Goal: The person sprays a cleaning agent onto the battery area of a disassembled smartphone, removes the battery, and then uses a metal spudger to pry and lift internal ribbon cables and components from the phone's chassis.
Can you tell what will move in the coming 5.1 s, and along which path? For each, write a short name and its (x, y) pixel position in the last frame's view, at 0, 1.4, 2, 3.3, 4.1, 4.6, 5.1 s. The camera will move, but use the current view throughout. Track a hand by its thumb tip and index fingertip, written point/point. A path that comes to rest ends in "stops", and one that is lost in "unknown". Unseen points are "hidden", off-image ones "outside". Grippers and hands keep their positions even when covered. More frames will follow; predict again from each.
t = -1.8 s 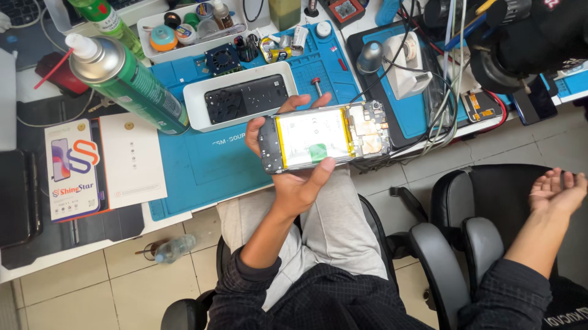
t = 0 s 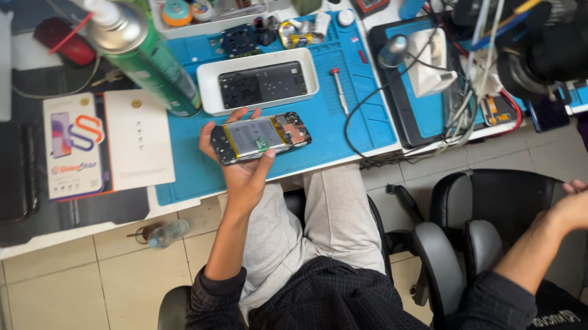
opened smartphone chassis: (261, 138) (238, 143) (237, 133) (257, 131) (231, 134) (167, 173) (194, 148)
silver phone battery with yellow edges: (253, 138) (233, 143) (231, 134) (247, 132) (223, 136) (160, 178) (187, 150)
green spray can with red straw: (152, 62) (152, 62) (152, 62) (152, 62) (152, 62) (143, 77) (303, 132)
left hand: (272, 150)/(214, 119) (253, 155)/(195, 129) (253, 149)/(188, 121) (277, 152)/(200, 120) (255, 157)/(173, 129) (197, 192)/(102, 185) (227, 163)/(140, 152)
right hand: outside (276, 151)/(256, 144) (291, 144)/(255, 133) (286, 151)/(305, 155) (269, 166)/(278, 155) (122, 92)/(90, 26) (268, 163)/(263, 86)

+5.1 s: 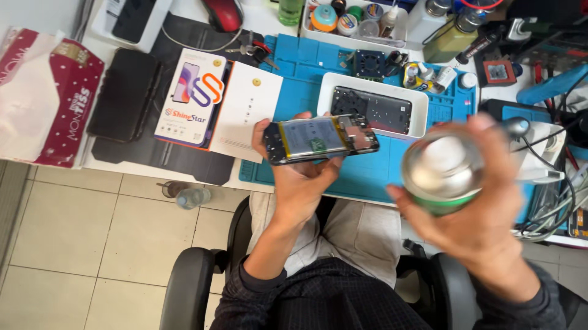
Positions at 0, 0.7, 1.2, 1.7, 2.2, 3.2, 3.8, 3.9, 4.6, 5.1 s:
opened smartphone chassis: (320, 138) (376, 137) (375, 133) (374, 131) (371, 130) stops
silver phone battery with yellow edges: (312, 138) (368, 135) (367, 133) (366, 131) (363, 131) (360, 128) stops
green spray can with red straw: (443, 174) (418, 196) (408, 201) (409, 203) (414, 202) (428, 198) (426, 196) stops
left hand: (339, 164)/(272, 121) (391, 166)/(333, 112) (388, 163)/(334, 109) (385, 162)/(334, 110) (385, 160)/(332, 109) (379, 155)/(325, 107) (375, 153)/(321, 106) stops
right hand: (398, 187)/(478, 130) (399, 210)/(414, 163) (389, 213)/(399, 171) (389, 212)/(401, 170) (390, 211)/(407, 170) (399, 204)/(432, 161) (398, 204)/(422, 161) (397, 203)/(420, 161) stops

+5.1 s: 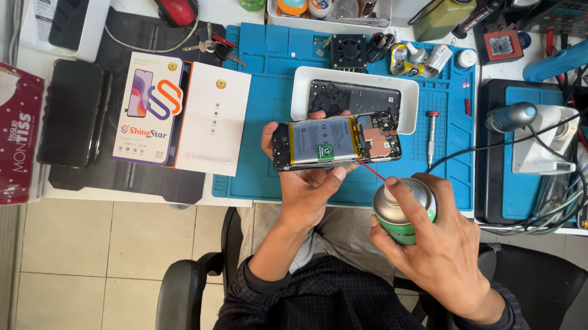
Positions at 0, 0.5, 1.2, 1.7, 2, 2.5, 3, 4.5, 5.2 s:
opened smartphone chassis: (336, 141) (327, 138) (313, 147) (304, 159) (297, 163) (292, 156) (296, 165) (320, 228) (290, 211)
silver phone battery with yellow edges: (323, 140) (312, 136) (301, 151) (291, 166) (291, 168) (285, 160) (289, 167) (326, 235) (355, 198)
green spray can with red straw: (404, 209) (487, 205) (447, 154) stops
small white pry pick: hidden hidden (322, 180) (309, 185) (302, 187) (292, 192) (351, 200) (345, 187) hidden
left hand: (345, 169)/(280, 119) (325, 165)/(275, 113) (327, 181)/(254, 129) (318, 196)/(261, 140) (311, 202)/(272, 136) (294, 188)/(259, 123) (297, 180)/(264, 125) (318, 257)/(345, 198) (273, 228)/(316, 168)
right hand: (373, 223)/(393, 178) (454, 208)/(566, 186) (420, 170)/(515, 132) (318, 187)/(307, 164) (307, 191)/(306, 182) (299, 199)/(298, 185) (347, 199)/(360, 188) (335, 254)/(346, 257) (384, 218)/(396, 225)

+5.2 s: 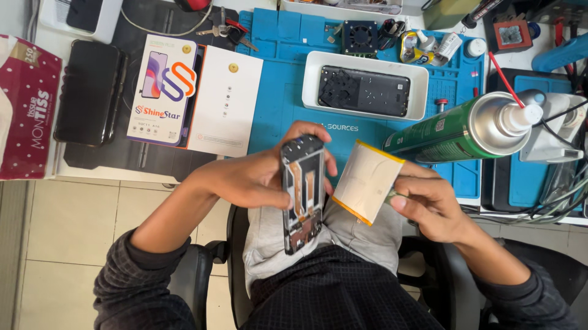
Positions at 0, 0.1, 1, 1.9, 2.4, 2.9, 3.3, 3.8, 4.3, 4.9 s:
opened smartphone chassis: (303, 193) (295, 179) (297, 134) (299, 128) stops
silver phone battery with yellow edges: (367, 182) (375, 187) (363, 175) (361, 173) (361, 172) (364, 171) (368, 168) (373, 167) stops
green spray can with red straw: (458, 134) (458, 134) (458, 134) (458, 134) (458, 134) (457, 139) (532, 119) (277, 32) (287, 29) (287, 29)
left hand: (290, 205)/(333, 147) (287, 193)/(311, 118) (293, 161)/(247, 104) (331, 179)/(322, 147) (350, 189)/(353, 162) (352, 193)/(356, 160) (354, 191)/(361, 159) (364, 189)/(371, 154) stops
right hand: (396, 201)/(408, 209) (404, 207)/(408, 212) (363, 195)/(347, 179) (358, 197)/(354, 182) (376, 189)/(376, 166) (414, 165)/(482, 138) (438, 135)/(524, 84) (264, 74)/outside (313, 99)/(349, 31) (383, 186)/(390, 142)

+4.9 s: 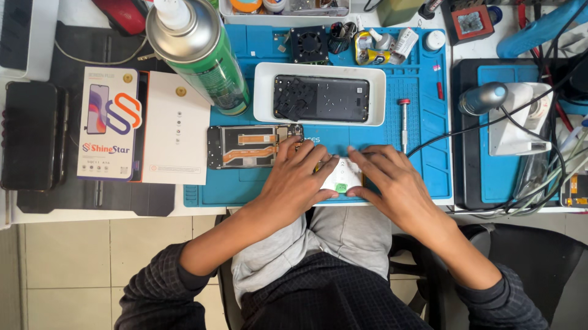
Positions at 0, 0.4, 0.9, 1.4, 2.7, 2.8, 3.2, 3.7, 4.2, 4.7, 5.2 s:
silver phone battery with yellow edges: (339, 174) (339, 176) (342, 176) (360, 171) (368, 175) (370, 170) (418, 144) (389, 151) (398, 189) (396, 192) (386, 189)
left hand: (333, 197)/(335, 160) (334, 196)/(335, 158) (337, 197)/(338, 151) (346, 178)/(347, 164) (351, 182)/(339, 170) (350, 175)/(339, 164) (364, 162)/(358, 145) (374, 161)/(370, 139) (380, 184)/(381, 176) (377, 211)/(378, 210) (367, 207)/(372, 214)
right hand: (351, 195)/(351, 149) (350, 196)/(354, 143) (355, 197)/(353, 141) (373, 181)/(372, 165) (379, 192)/(374, 195) (384, 185)/(379, 189) (427, 166)/(421, 168) (393, 183)/(416, 165) (404, 180)/(414, 176) (397, 191)/(418, 195) (391, 175)/(405, 172)

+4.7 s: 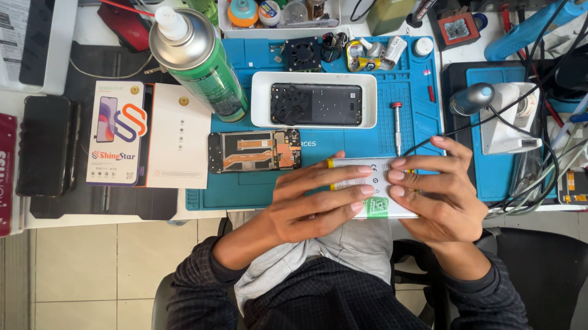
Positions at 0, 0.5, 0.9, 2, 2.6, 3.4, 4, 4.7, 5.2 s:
opened smartphone chassis: (254, 151) (254, 151) (254, 151) (254, 151) (254, 151) (254, 151) (248, 170) (309, 175) (302, 147)
silver phone battery with yellow edges: (374, 188) (365, 186) (360, 201) (349, 190) (315, 144) (322, 105) stops
left hand: (360, 208)/(358, 206) (350, 205)/(353, 210) (338, 210)/(338, 209) (341, 206)/(331, 182) (292, 165)/(266, 139) (244, 183)/(219, 130) (240, 198)/(211, 143) (232, 191)/(297, 134) (267, 167)/(314, 117)
right hand: (378, 189)/(397, 192) (373, 175)/(386, 171) (360, 191)/(377, 184) (351, 179)/(369, 176) (344, 138)/(344, 132) (339, 100)/(332, 84) (310, 177)/(308, 153) (342, 158)/(347, 103) (325, 178)/(332, 165)

